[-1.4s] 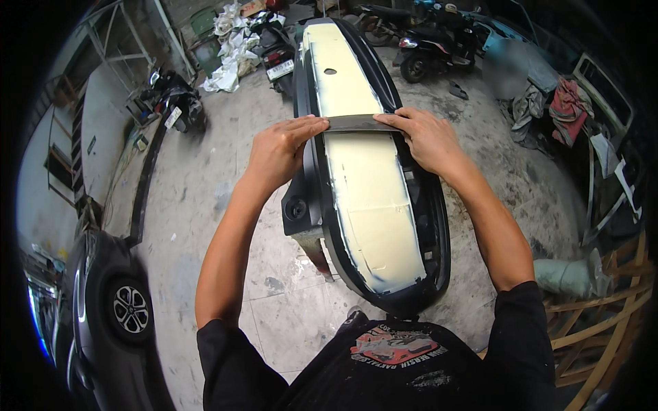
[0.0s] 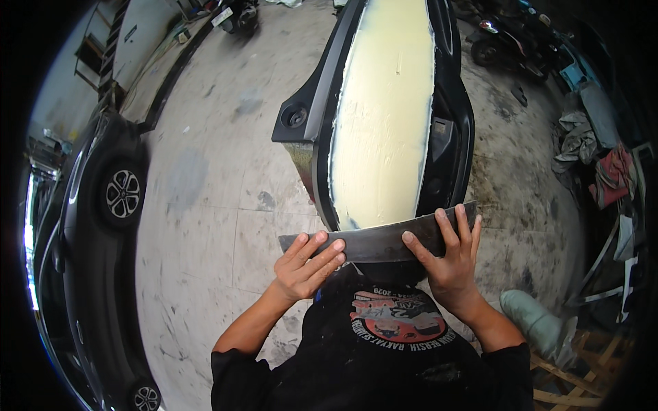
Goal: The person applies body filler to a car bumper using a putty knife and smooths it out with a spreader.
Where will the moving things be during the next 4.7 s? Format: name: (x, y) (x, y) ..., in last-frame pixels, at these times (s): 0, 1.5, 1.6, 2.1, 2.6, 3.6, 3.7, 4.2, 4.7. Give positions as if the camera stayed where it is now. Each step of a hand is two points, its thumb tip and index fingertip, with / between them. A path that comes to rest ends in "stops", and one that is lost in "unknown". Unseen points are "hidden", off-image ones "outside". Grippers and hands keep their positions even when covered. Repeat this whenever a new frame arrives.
long flexible metal spreader: (378, 242) (394, 73) (392, 92) (370, 213) (369, 260) (395, 39) (392, 43) (366, 143) (359, 228)
left hand: (332, 260)/(339, 252) (318, 69)/(357, 60) (315, 91)/(352, 81) (314, 227)/(331, 218) (321, 280)/(334, 270) (326, 34)/(358, 29) (323, 40)/(357, 32) (306, 159)/(327, 143) (306, 245)/(318, 236)
right hand: (425, 253)/(406, 236) (450, 114)/(428, 78) (450, 132)/(425, 98) (430, 241)/(404, 213) (429, 282)/(401, 262) (450, 74)/(425, 46) (450, 78)/(425, 51) (429, 179)/(406, 145) (412, 251)/(391, 228)

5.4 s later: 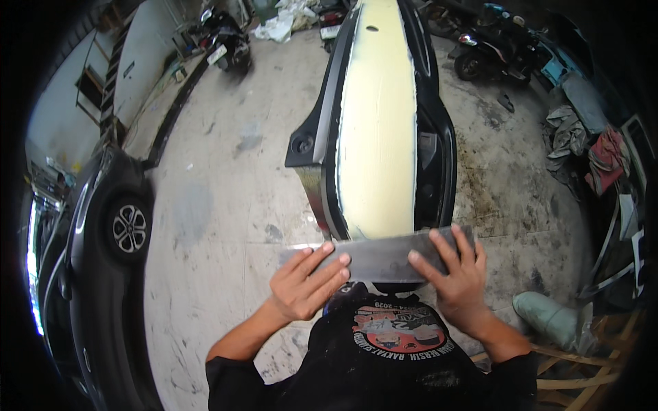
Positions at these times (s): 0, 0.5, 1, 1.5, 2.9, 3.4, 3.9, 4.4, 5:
long flexible metal spreader: (378, 259) (392, 68) (390, 85) (381, 158) (384, 265) (391, 282) (438, 255) (397, 87) (388, 64)
left hand: (334, 280)/(342, 269) (339, 66)/(366, 58) (328, 89)/(364, 79) (325, 168)/(351, 157) (343, 282)/(354, 275) (352, 303)/(365, 291) (308, 268)/(321, 269) (339, 89)/(365, 79) (334, 63)/(364, 56)
right hand: (442, 272)/(412, 254) (444, 92)/(417, 71) (443, 110)/(414, 89) (437, 188)/(410, 161) (427, 281)/(406, 268) (442, 300)/(421, 283) (460, 319)/(461, 294) (461, 126)/(431, 97) (434, 86)/(412, 66)

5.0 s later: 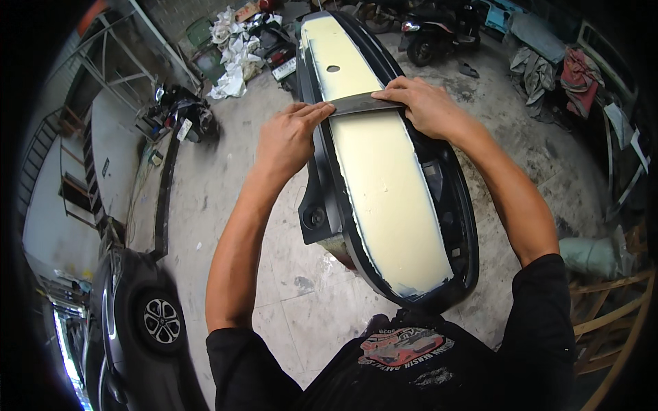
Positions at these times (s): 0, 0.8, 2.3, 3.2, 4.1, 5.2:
long flexible metal spreader: (355, 104) (372, 179) (361, 135) (405, 278) (349, 96) (374, 183)
left hand: (303, 125)/(329, 107) (322, 208)/(354, 184) (304, 164)/(337, 139) (364, 304)/(381, 284) (299, 115)/(330, 97) (330, 216)/(362, 191)
right hand: (407, 107)/(378, 95) (451, 184)/(411, 167) (425, 134)/(387, 122) (473, 267)/(438, 257) (404, 97)/(367, 86) (446, 181)/(408, 169)

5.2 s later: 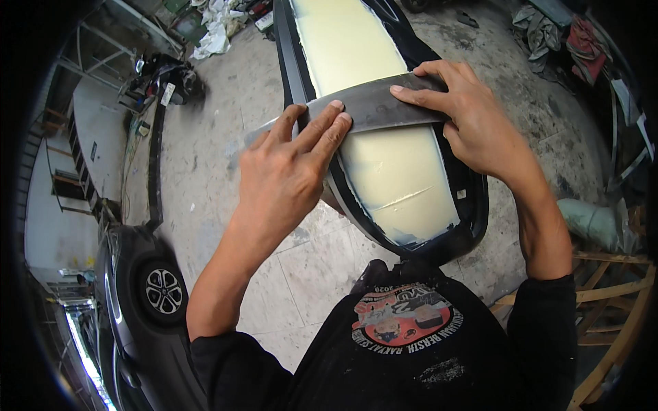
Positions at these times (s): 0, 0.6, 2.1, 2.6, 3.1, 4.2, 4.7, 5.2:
long flexible metal spreader: (360, 107) (384, 182) (447, 241) (460, 318) (419, 333) (484, 281) (489, 290) (448, 343)
left hand: (308, 148)/(345, 116) (339, 221)/(370, 193) (416, 274)/(432, 257) (432, 314)/(437, 304) (420, 344)/(420, 332) (484, 303)/(476, 303) (490, 309)/(480, 310) (459, 351)/(459, 357)
right hand: (449, 109)/(402, 92) (473, 185)/(426, 163) (493, 240)/(471, 235) (499, 331)/(501, 317) (495, 348)/(503, 334) outside unknown

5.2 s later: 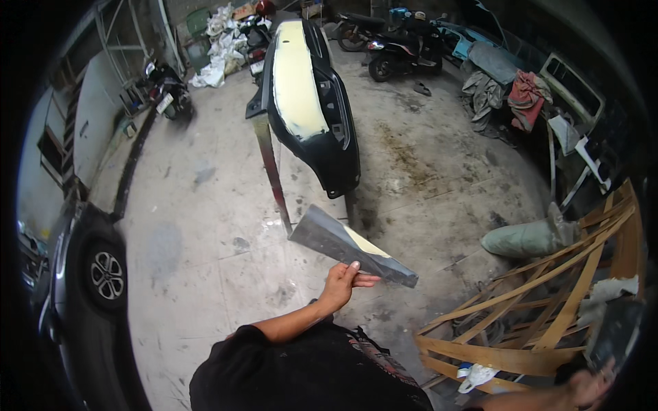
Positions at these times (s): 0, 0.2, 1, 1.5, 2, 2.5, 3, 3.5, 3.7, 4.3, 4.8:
long flexible metal spreader: (350, 248) (343, 236) (234, 189) (255, 190) (252, 185) (274, 186) (247, 194) (232, 237) (241, 241) (231, 238) (338, 185)
putty knife coated in cream filler: (619, 332) (458, 261) (319, 211) (301, 188) (344, 206) (312, 169) (274, 178) (275, 233) (351, 215) (263, 248) (382, 297)
dark gray square scraper blade: (616, 335) (451, 265) (255, 243) (275, 254) (276, 247) (294, 255) (286, 253) (257, 261) (262, 263) (287, 245) (304, 233)
left hand: (361, 259)/(365, 274) (346, 247)/(356, 259) (237, 199)/(246, 208) (269, 213)/(269, 214) (266, 201)/(263, 220) (291, 212)/(286, 225) (286, 213)/(291, 212) (266, 228)/(276, 213) (257, 235)/(267, 220) (267, 232)/(275, 219) (326, 189)/(322, 198)
right hand: (599, 346)/(605, 340) (473, 284)/(484, 275) (318, 203)/(320, 203) (302, 175)/(302, 172) (347, 196)/(355, 189) (314, 158)/(329, 143) (288, 160)/(299, 142) (284, 212)/(283, 195) (338, 200)/(339, 187) (261, 238)/(256, 217) (400, 274)/(398, 266)

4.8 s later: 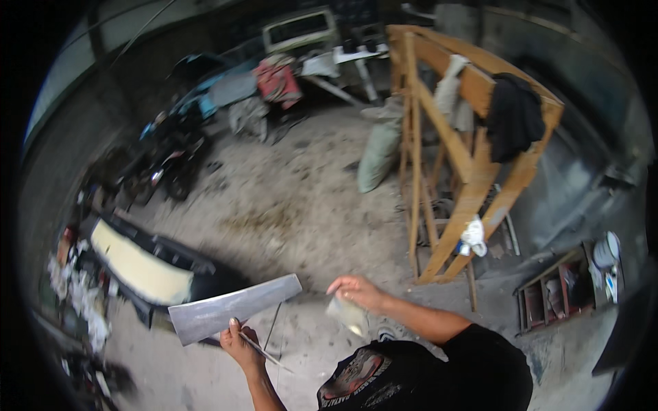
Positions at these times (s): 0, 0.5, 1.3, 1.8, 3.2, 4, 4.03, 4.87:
long flexible metal spreader: (234, 307) (371, 229) (440, 235) hidden hidden hidden hidden hidden
putty knife coated in cream filler: (350, 313) (439, 284) (417, 266) (360, 291) (174, 296) (120, 265) (118, 264) (139, 286)
dark gray square scraper blade: (265, 353) (358, 282) (308, 366) (309, 340) (207, 380) (208, 401) (207, 402) (201, 390)
left hand: (234, 319)/(240, 326) (356, 233)/(358, 246) (292, 352)/(301, 351) (290, 351)/(290, 345) (201, 390)/(198, 378) (207, 410)/(202, 403) outside/(202, 404) (202, 401)/(197, 393)
right hand: (333, 291)/(326, 290) (430, 247)/(418, 252) (422, 254)/(420, 256) (361, 286)/(359, 287) (189, 301)/(172, 303) (121, 265)/(122, 268) (120, 263)/(121, 267) (148, 292)/(142, 295)

